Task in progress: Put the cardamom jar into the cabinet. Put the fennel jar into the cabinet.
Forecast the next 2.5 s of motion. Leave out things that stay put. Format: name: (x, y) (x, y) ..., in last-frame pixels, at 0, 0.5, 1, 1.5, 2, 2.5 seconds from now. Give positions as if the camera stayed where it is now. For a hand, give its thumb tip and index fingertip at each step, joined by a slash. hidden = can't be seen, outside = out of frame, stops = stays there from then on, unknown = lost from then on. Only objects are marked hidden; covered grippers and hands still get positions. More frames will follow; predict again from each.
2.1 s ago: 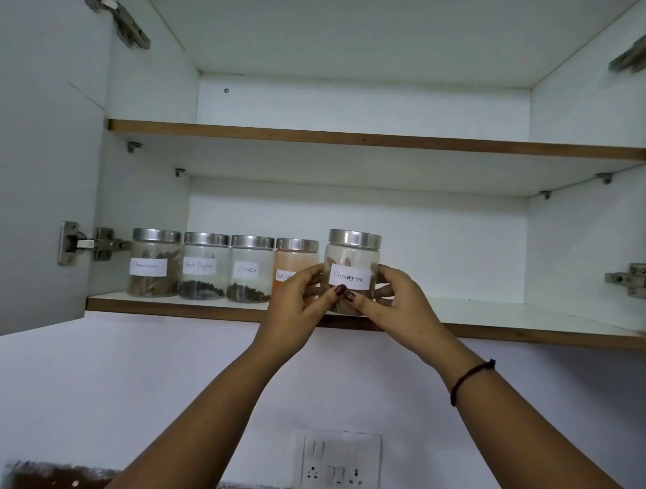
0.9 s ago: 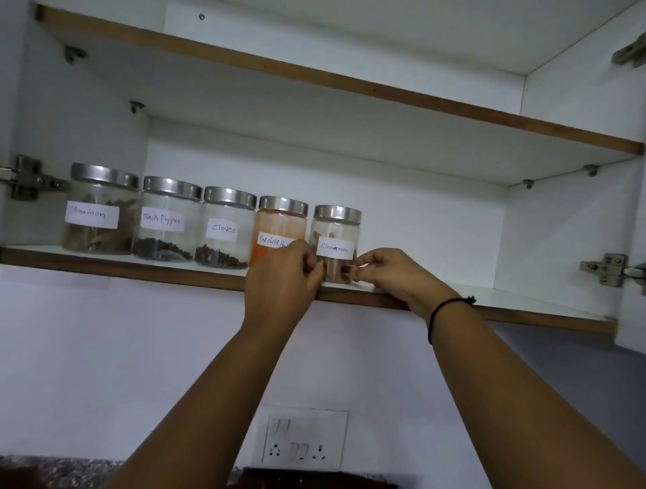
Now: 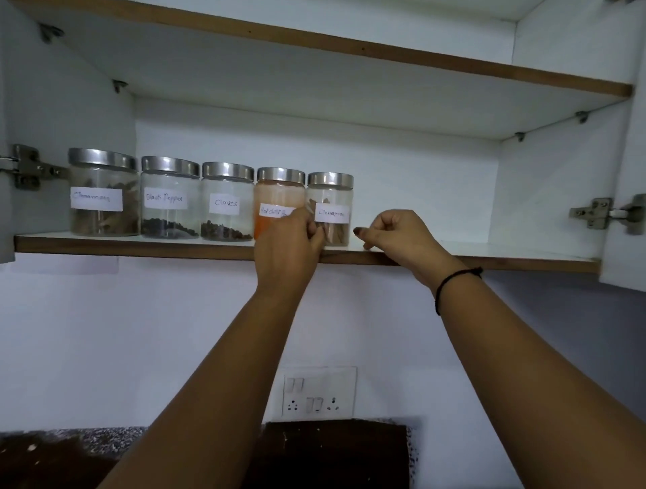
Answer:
steel-lidded jar of brown spice (cardamom): (329, 209) (344, 214) hidden hidden hidden hidden
left hand: (314, 224)/(311, 232) (338, 261)/(336, 244) outside outside outside outside
right hand: (355, 230)/(370, 242) (438, 287)/(441, 305) outside outside outside outside

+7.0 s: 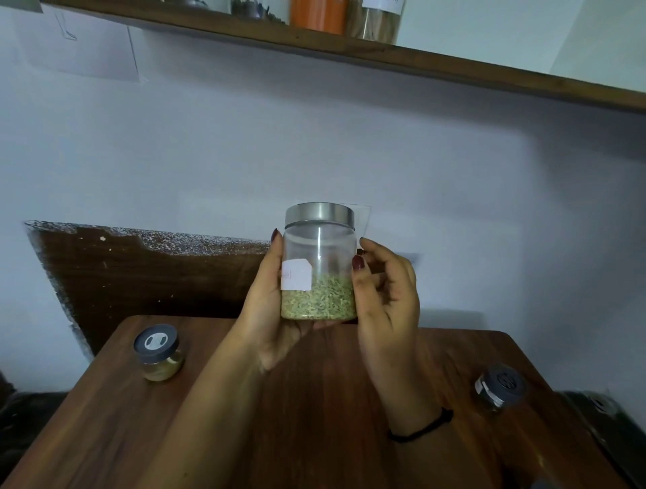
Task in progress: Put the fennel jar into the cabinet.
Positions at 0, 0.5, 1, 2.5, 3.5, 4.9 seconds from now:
steel-lidded fennel jar: (319, 262) (323, 264) (357, 255) outside (449, 4) (449, 2)
right hand: (354, 265)/(357, 245) (304, 312)/(335, 256) (345, 302)/(365, 253) (477, 30)/outside (446, 36)/(457, 59) (473, 45)/(489, 65)

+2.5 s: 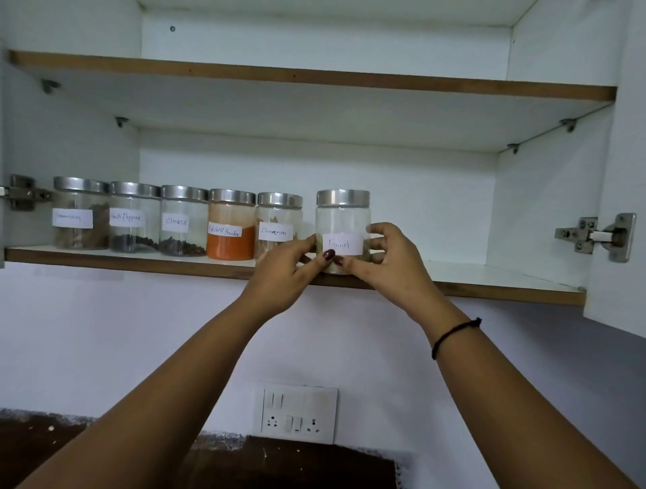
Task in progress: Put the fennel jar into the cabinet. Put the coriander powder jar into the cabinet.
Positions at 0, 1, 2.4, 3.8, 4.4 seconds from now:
steel-lidded fennel jar: (342, 230) (329, 232) (325, 233) hidden hidden
left hand: (332, 250)/(333, 240) (316, 250)/(298, 221) (302, 256)/(308, 252) outside outside
right hand: (338, 258)/(366, 225) (332, 254)/(355, 266) (355, 260)/(367, 279) outside outside

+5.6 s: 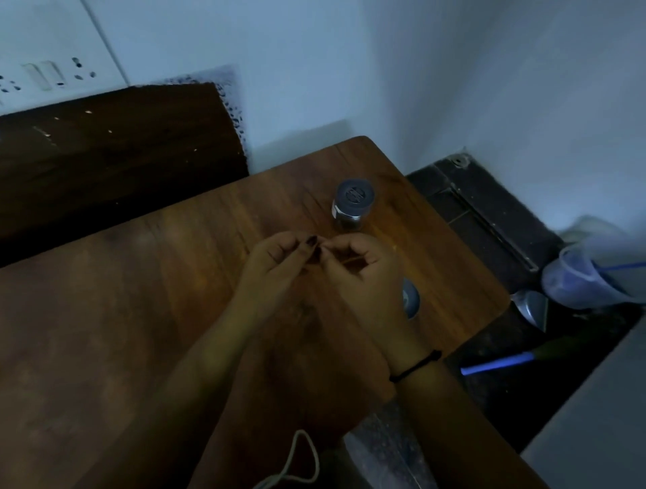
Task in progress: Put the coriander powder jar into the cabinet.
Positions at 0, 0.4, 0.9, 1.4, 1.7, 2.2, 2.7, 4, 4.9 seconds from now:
grey-lidded coriander powder jar: (409, 299) (409, 299) (387, 301) (329, 299) (275, 291) (178, 238) outside outside outside
left hand: (311, 241)/(327, 242) (390, 301)/(378, 270) (411, 319)/(378, 278) (335, 296)/(319, 254) (273, 271)/(264, 241) (125, 238)/(200, 246) outside/(16, 113) outside outside
right hand: (325, 250)/(322, 247) (407, 282)/(411, 262) (422, 291)/(416, 280) (362, 312)/(350, 281) (300, 302)/(294, 269) (218, 248)/(205, 234) (68, 145)/(80, 121) outside/(16, 133) outside/(35, 71)

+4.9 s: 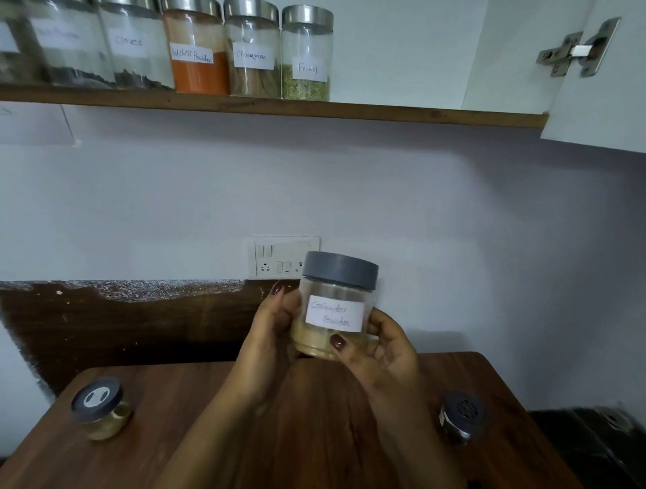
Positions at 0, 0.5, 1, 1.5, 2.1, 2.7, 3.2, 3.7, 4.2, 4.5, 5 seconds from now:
grey-lidded coriander powder jar: (335, 307) (357, 206) (369, 73) (375, 59) (369, 71) (361, 70) stops
left hand: (292, 286)/(325, 295) (336, 226)/(326, 191) (353, 85)/(340, 60) (370, 60)/(356, 36) (356, 83)/(339, 73) (347, 85)/(338, 68) (342, 89)/(338, 79) (340, 89)/(339, 81) (340, 91)/(340, 86) (337, 93)/(340, 89) (350, 89)/(349, 71)
right hand: (328, 350)/(351, 309) (349, 237)/(370, 210) (374, 92)/(389, 67) (383, 70)/(384, 54) (375, 84)/(391, 80) (369, 83)/(385, 92) (371, 81)/(383, 103) (378, 75)/(399, 86) (391, 89)/(397, 101) (386, 106)/(385, 107) (398, 149)/(401, 129)

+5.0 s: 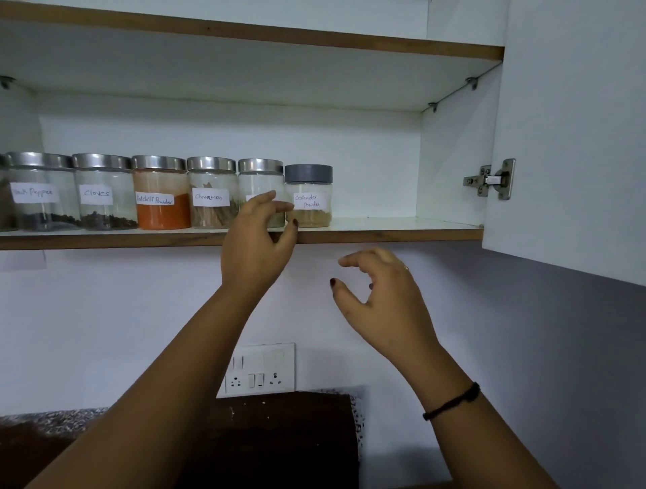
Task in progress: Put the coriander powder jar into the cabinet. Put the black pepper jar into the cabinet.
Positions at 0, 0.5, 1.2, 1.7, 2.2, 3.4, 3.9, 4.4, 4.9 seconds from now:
left hand: (292, 221)/(291, 205) (366, 320)/(368, 304) outside outside outside unknown
right hand: (336, 277)/(339, 256) (401, 368)/(396, 356) outside outside outside unknown

